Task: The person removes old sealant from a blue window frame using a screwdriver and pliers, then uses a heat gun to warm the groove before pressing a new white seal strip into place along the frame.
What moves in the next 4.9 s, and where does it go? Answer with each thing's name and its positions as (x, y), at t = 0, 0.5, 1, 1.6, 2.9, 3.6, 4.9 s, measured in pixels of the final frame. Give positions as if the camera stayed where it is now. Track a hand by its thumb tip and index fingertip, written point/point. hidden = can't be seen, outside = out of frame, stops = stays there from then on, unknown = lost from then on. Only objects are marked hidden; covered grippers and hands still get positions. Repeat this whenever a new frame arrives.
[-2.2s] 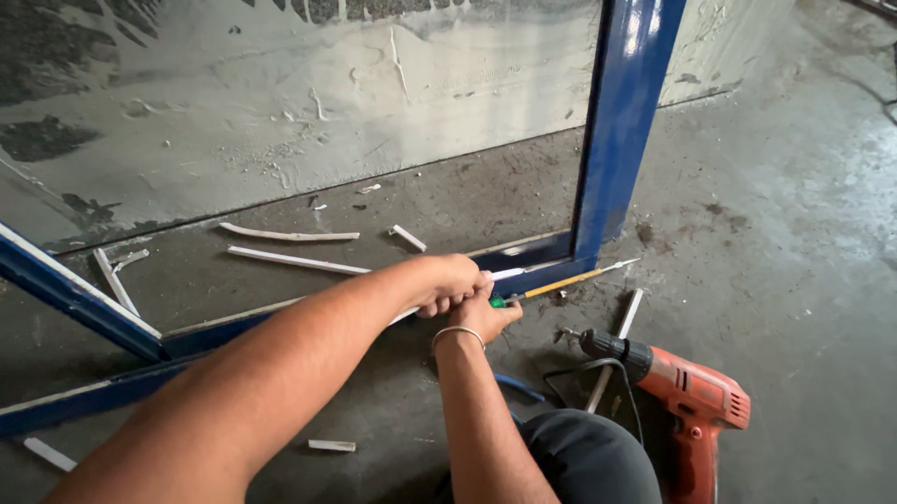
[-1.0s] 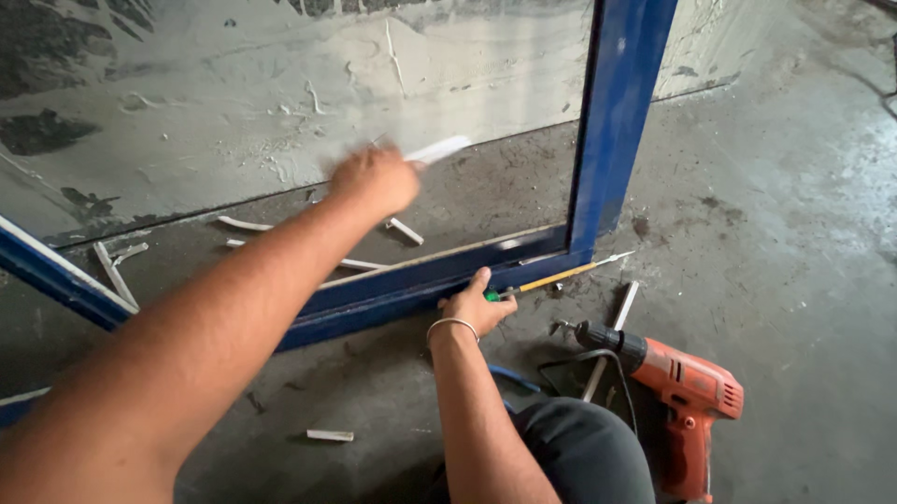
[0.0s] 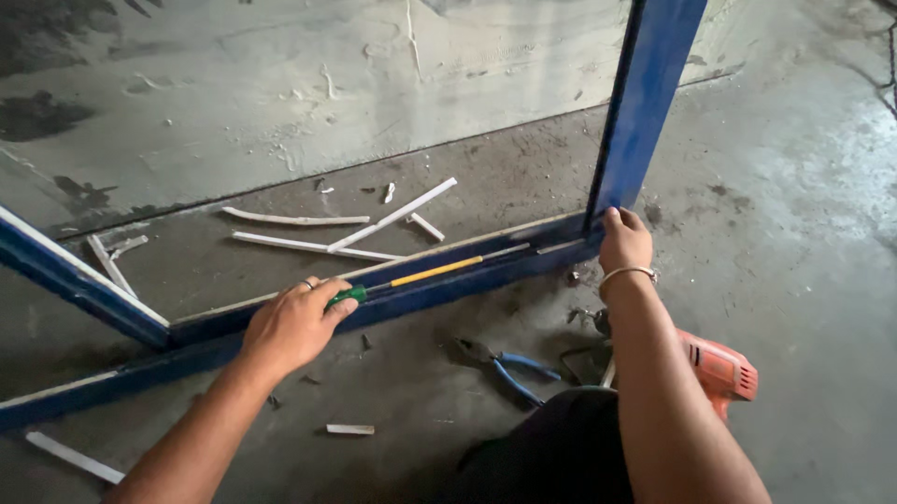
green-handled screwdriver with yellow shaft: (418, 276) (426, 269) (435, 276) (437, 277) (453, 242) (441, 271) (466, 259)
blue window frame: (381, 280) (383, 283) (386, 277) (386, 279) (390, 274) (393, 278) (412, 269)
left hand: (353, 302)/(344, 286) (362, 284)/(353, 270) (375, 297)/(361, 280) (377, 298)/(357, 287) (400, 243)/(384, 233) (384, 292)/(372, 274) (414, 274)/(401, 249)

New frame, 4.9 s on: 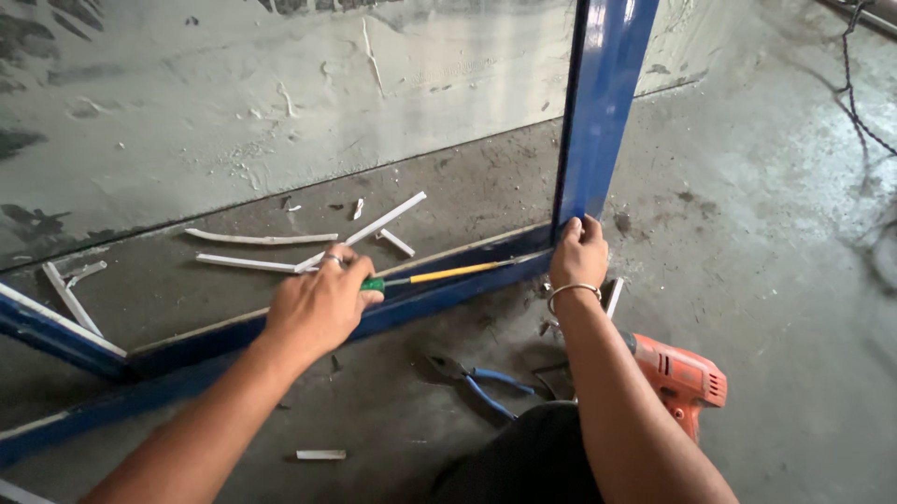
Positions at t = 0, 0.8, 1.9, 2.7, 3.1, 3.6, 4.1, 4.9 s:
green-handled screwdriver with yellow shaft: (435, 276) (431, 280) (467, 239) (400, 278) (398, 284) (413, 294) (427, 262) (463, 245)
blue window frame: (385, 284) (380, 290) (411, 283) (356, 300) (355, 302) (360, 296) (378, 289) (401, 284)
left hand: (381, 293)/(368, 268) (378, 306)/(362, 284) (423, 230)/(419, 218) (346, 296)/(322, 279) (341, 303)/(321, 287) (361, 321)/(344, 308) (376, 276)/(358, 263) (419, 249)/(394, 231)

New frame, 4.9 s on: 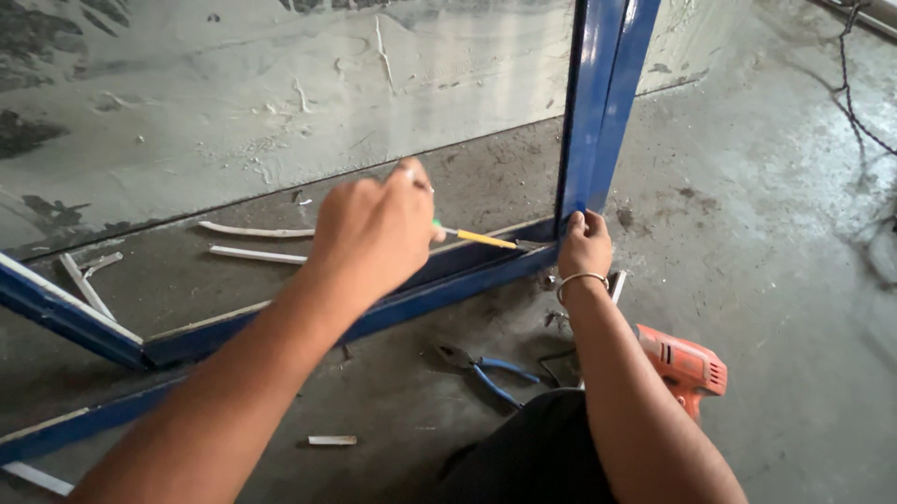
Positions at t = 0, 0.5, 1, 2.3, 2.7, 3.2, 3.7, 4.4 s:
green-handled screwdriver with yellow shaft: (471, 235) (438, 266) (485, 226) (467, 243) (446, 283) (447, 285) (454, 274) (420, 357)
blue window frame: (409, 276) (393, 275) (434, 268) (399, 277) stops
left hand: (428, 239)/(405, 222) (385, 287)/(374, 268) (436, 198)/(426, 198) (420, 251)/(404, 231) (399, 309)/(381, 293) (404, 309)/(385, 292) (410, 294)/(391, 276) (367, 375)/(362, 350)
right hand: (577, 213)/(582, 212) (574, 215)/(578, 213) (574, 214)/(579, 212) (594, 225)/(610, 217) (655, 389)/(724, 378) (651, 384)/(715, 383) (570, 231)/(581, 222) (544, 209)/(565, 209)

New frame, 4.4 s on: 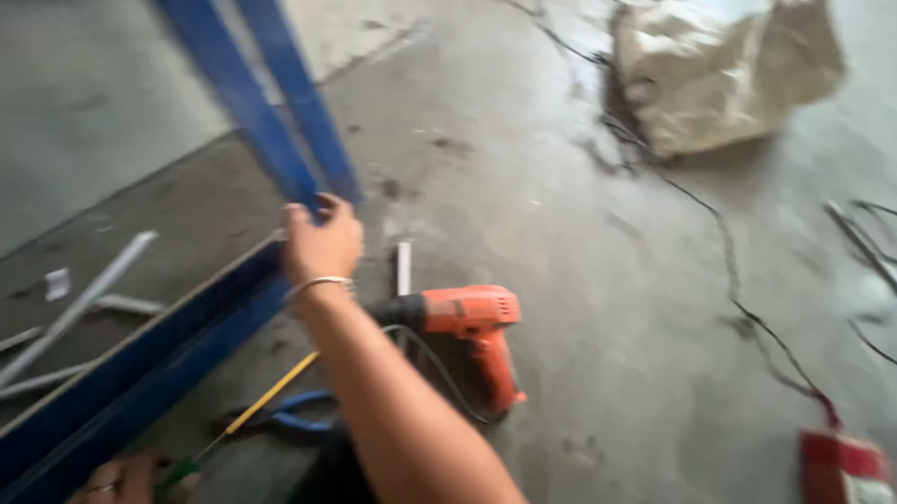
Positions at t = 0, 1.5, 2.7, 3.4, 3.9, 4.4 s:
short white seal strip piece: hidden hidden hidden hidden (185, 232) outside
blue window frame: (133, 367) (63, 410) (48, 424) (48, 424) (125, 367) (113, 378)
left hand: (184, 470)/(164, 445) (279, 248)/(280, 247) (287, 245)/(284, 249) (287, 249)/(283, 256) (150, 240)/(125, 242) outside
right hand: (297, 208)/(326, 198) (293, 205)/(329, 189) (297, 208)/(331, 196) (295, 211)/(331, 199) (300, 211)/(333, 198) (320, 196)/(355, 175)

